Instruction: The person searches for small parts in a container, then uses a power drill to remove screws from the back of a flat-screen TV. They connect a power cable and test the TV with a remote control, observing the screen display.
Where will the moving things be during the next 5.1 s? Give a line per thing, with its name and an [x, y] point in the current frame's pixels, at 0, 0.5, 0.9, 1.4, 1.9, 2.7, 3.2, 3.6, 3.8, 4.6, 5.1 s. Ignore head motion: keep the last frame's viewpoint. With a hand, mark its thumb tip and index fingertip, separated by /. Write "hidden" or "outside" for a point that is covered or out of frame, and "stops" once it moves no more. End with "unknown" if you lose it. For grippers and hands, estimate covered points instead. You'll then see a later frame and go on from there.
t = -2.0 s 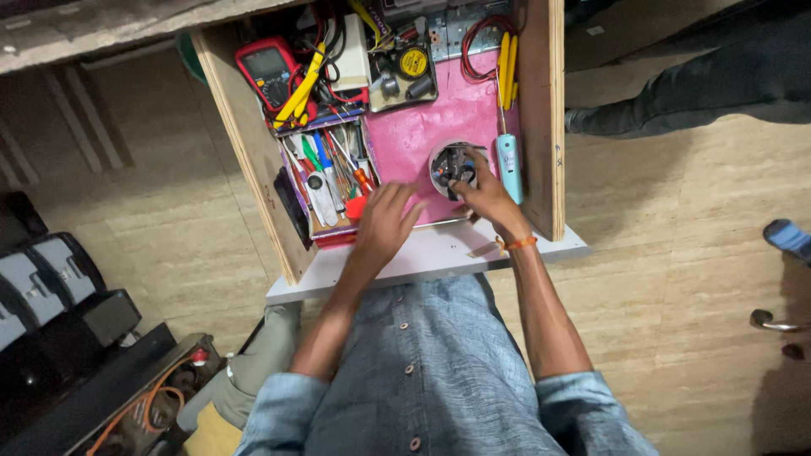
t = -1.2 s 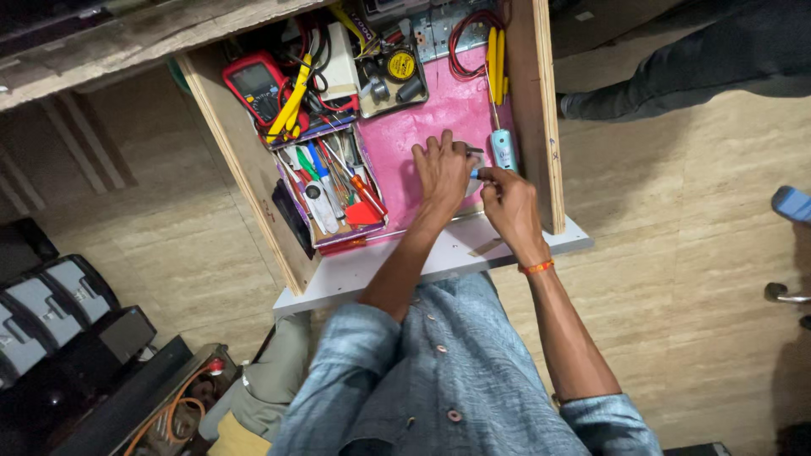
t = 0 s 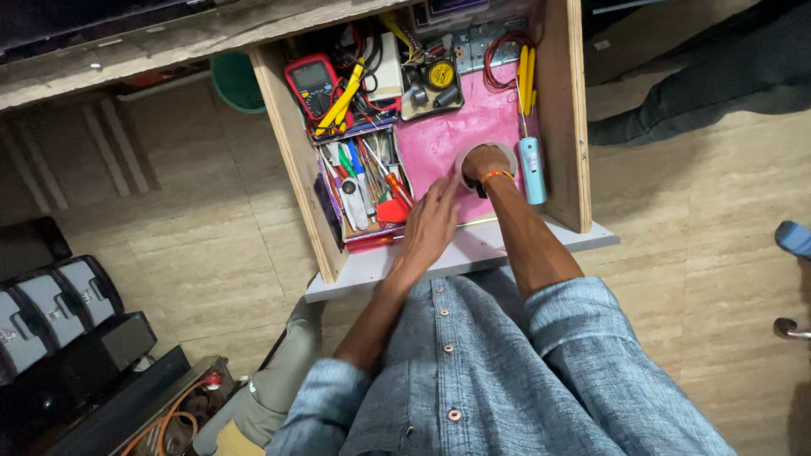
left hand: [455, 208]/[453, 179] [413, 276]/[406, 256] [412, 275]/[404, 256] [413, 271]/[404, 255] [413, 268]/[403, 251] [464, 179]/[469, 170] [473, 145]/[478, 129] [463, 172]/[457, 169] [474, 195]/[465, 198] [440, 242]/[437, 227] [423, 248]/[420, 239]
right hand: [466, 163]/[471, 163] [489, 152]/[492, 148] [480, 146]/[482, 148] [477, 137]/[481, 142] [479, 149]/[482, 147] [485, 205]/[485, 191] [478, 201]/[470, 186] [485, 197]/[473, 186] [491, 174]/[480, 160] [468, 161]/[474, 155] [471, 161]/[478, 156]

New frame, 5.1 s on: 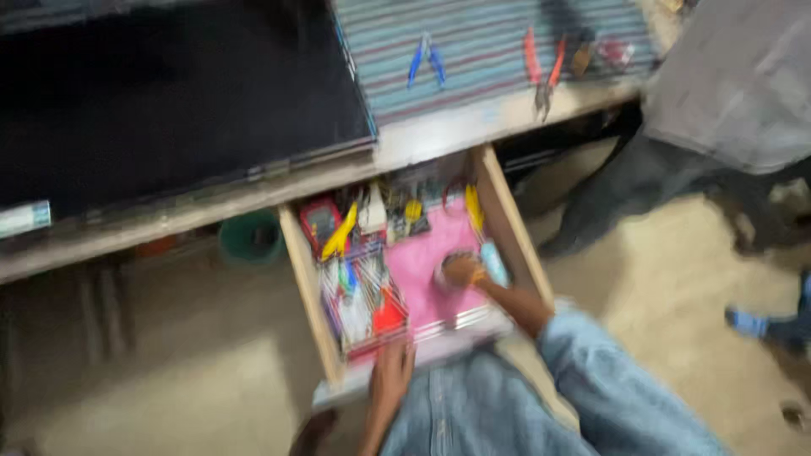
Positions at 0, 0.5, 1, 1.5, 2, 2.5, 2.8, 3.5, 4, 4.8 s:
wooden tool drawer: [405, 272] [405, 272] [405, 272] [405, 272] [405, 272] [405, 272] [412, 269] [405, 227] [445, 180] hidden
purple battery: hidden hidden hidden hidden hidden [465, 272] [473, 278] [537, 257] [621, 333] outside
left hand: [416, 341]/[412, 336] [409, 354]/[407, 348] [409, 351]/[406, 346] [409, 351]/[405, 349] [408, 349]/[404, 347] [420, 340]/[417, 337] [438, 346]/[435, 342] [397, 264]/[387, 254] [556, 294]/[554, 288] [809, 287]/[767, 286]
right hand: [443, 270]/[447, 267] [452, 279]/[453, 273] [452, 282]/[456, 277] [454, 281]/[460, 280] [455, 280]/[458, 279] [460, 279]/[454, 266] [470, 282]/[464, 276] [546, 247]/[533, 237] [628, 317]/[623, 314] outside

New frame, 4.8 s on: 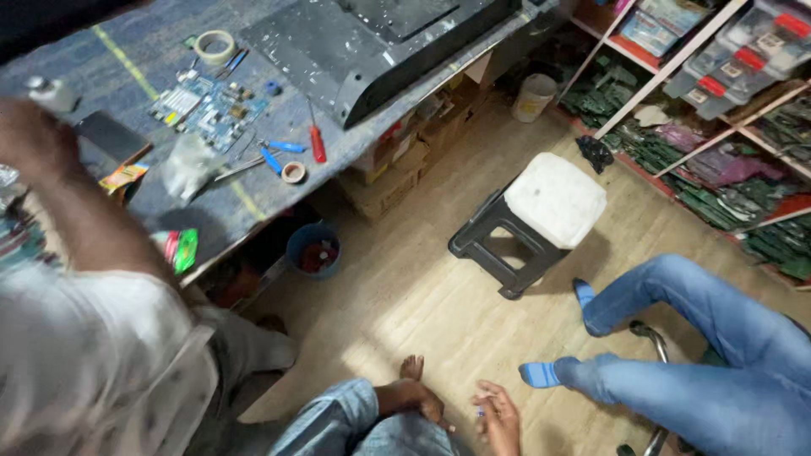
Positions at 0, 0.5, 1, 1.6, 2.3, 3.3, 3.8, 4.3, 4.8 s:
purple battery: [480, 410] [524, 243] [539, 121] hidden hidden outside outside outside hidden
translucent plastic sleeve: hidden hidden outside outside outside outside outside outside [424, 9]
black remote control: hidden hidden outside outside outside outside outside outside [433, 1]
left hand: [455, 426]/[441, 421] [499, 251]/[481, 271] [494, 135]/[484, 140] [513, 49]/[508, 59] [524, 33]/[521, 44] outside outside outside [361, 10]/[372, 8]
right hand: [479, 386]/[479, 371] [520, 225]/[516, 221] [536, 96]/[536, 104] outside outside [481, 5]/[481, 7] [476, 8]/[477, 9] [492, 1]/[491, 4] outside/[464, 3]

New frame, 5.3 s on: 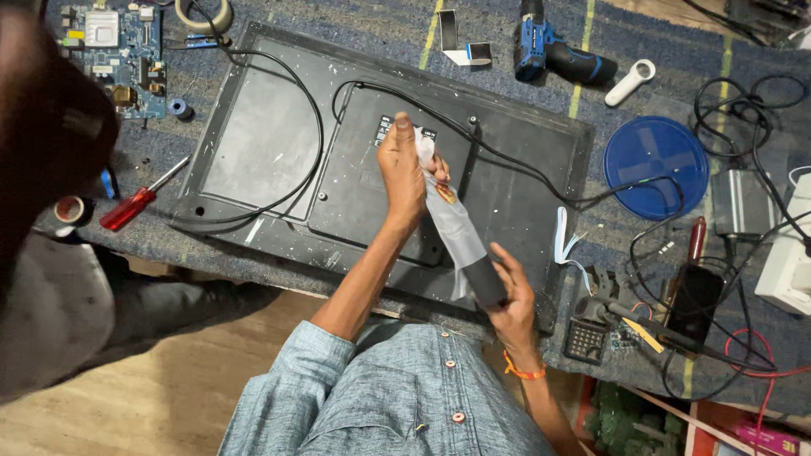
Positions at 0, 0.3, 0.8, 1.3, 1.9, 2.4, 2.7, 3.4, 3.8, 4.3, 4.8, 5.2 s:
purple battery: hidden hidden [560, 358] hidden hidden [596, 407] [572, 374] [566, 398] [574, 389] [537, 365] [530, 362] [531, 359]
blue and silver battery: hidden hidden hidden hidden hidden hidden hidden [561, 403] [563, 388] [565, 368] [579, 393] [553, 389]
translucent plastic sleeve: [446, 215] [455, 211] [495, 187] [479, 200] hidden hidden hidden hidden hidden hidden hidden hidden
black remote control: [468, 253] [494, 268] [571, 276] [554, 284] [530, 316] [537, 316] [544, 332] [526, 329] [535, 359] [524, 367] [530, 365] [532, 369]
black remote battery cover: hidden hidden hidden hidden [519, 337] [555, 335] [579, 334] [547, 341] [546, 371] hidden hidden hidden
left hand: [397, 120]/[417, 144] [406, 126]/[424, 141] [492, 149]/[466, 128] [527, 278]/[524, 260] [535, 288]/[535, 302] [530, 284]/[555, 303] [531, 298]/[563, 317] [515, 296]/[538, 308] [530, 325]/[545, 343] [528, 330]/[536, 350] [530, 325]/[540, 351] [531, 327]/[545, 353]
right hand: [470, 292]/[491, 246] [508, 308]/[523, 282] [602, 341]/[583, 331] [562, 346]/[565, 333] [505, 386]/[516, 351] [609, 382]/[613, 359] [600, 354]/[585, 324] [581, 393]/[570, 371] [554, 381]/[557, 362] [542, 345]/[547, 345] [558, 364]/[565, 361] [553, 359]/[560, 347]

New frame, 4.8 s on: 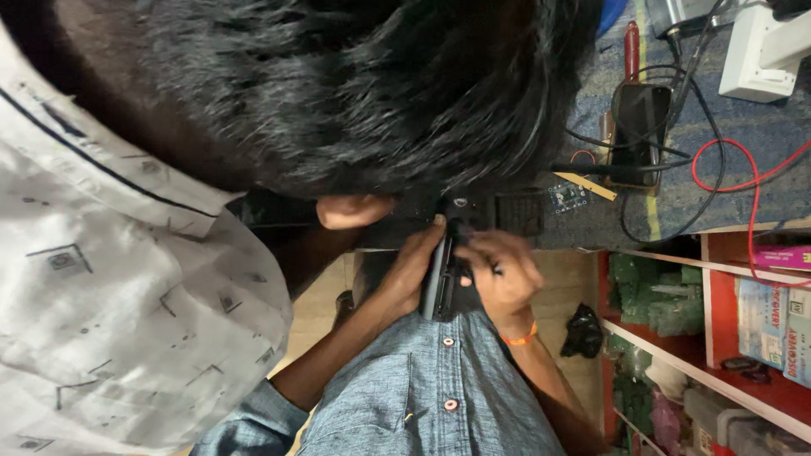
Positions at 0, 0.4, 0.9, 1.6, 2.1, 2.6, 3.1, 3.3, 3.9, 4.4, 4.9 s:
purple battery: [451, 255] [452, 251] [445, 254] [446, 252] [458, 240] [477, 208] [475, 204] [479, 197] hidden hidden hidden
blue and silver battery: [495, 269] [477, 274] [466, 280] [450, 289] [472, 277] [481, 235] [491, 222] [495, 217] hidden hidden hidden
black remote control: [445, 257] [447, 260] [441, 260] [443, 259] [455, 245] [476, 208] [474, 201] [477, 195] [462, 184] [443, 173] [436, 140]
black remote battery cover: hidden hidden hidden hidden hidden hidden [496, 207] [499, 197] [445, 189] [400, 182] [60, 169]
left hand: [439, 215]/[462, 240] [440, 217]/[467, 240] [436, 221]/[461, 231] [434, 217]/[463, 234] [446, 210]/[469, 216] [461, 183]/[488, 193] [458, 177]/[486, 185] [462, 173]/[487, 179] [449, 180]/[458, 170] [393, 179]/[399, 172] [86, 176]/[49, 167]
right hand: [469, 246]/[473, 240] [471, 243]/[476, 228] [473, 262]/[471, 243] [452, 286]/[457, 271] [460, 280]/[463, 268] [479, 250]/[482, 222] [485, 253]/[485, 223] [497, 230]/[500, 203] [463, 219]/[477, 171] [449, 199]/[444, 173] [438, 166]/[438, 147]

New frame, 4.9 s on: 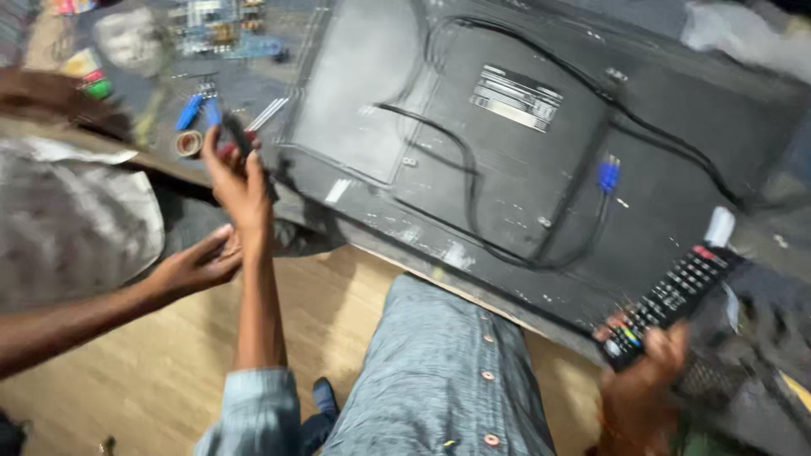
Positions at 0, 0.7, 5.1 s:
black remote control: [667, 304] [642, 340] [557, 115]
black remote battery cover: [236, 137] [236, 111] hidden
paint-speckled flat-screen TV: [520, 152] [520, 152] outside
left hand: [256, 154]/[227, 130] [243, 149]/[242, 154] outside
right hand: [653, 338]/[661, 309] [580, 332]/[603, 322] [633, 109]/[526, 9]

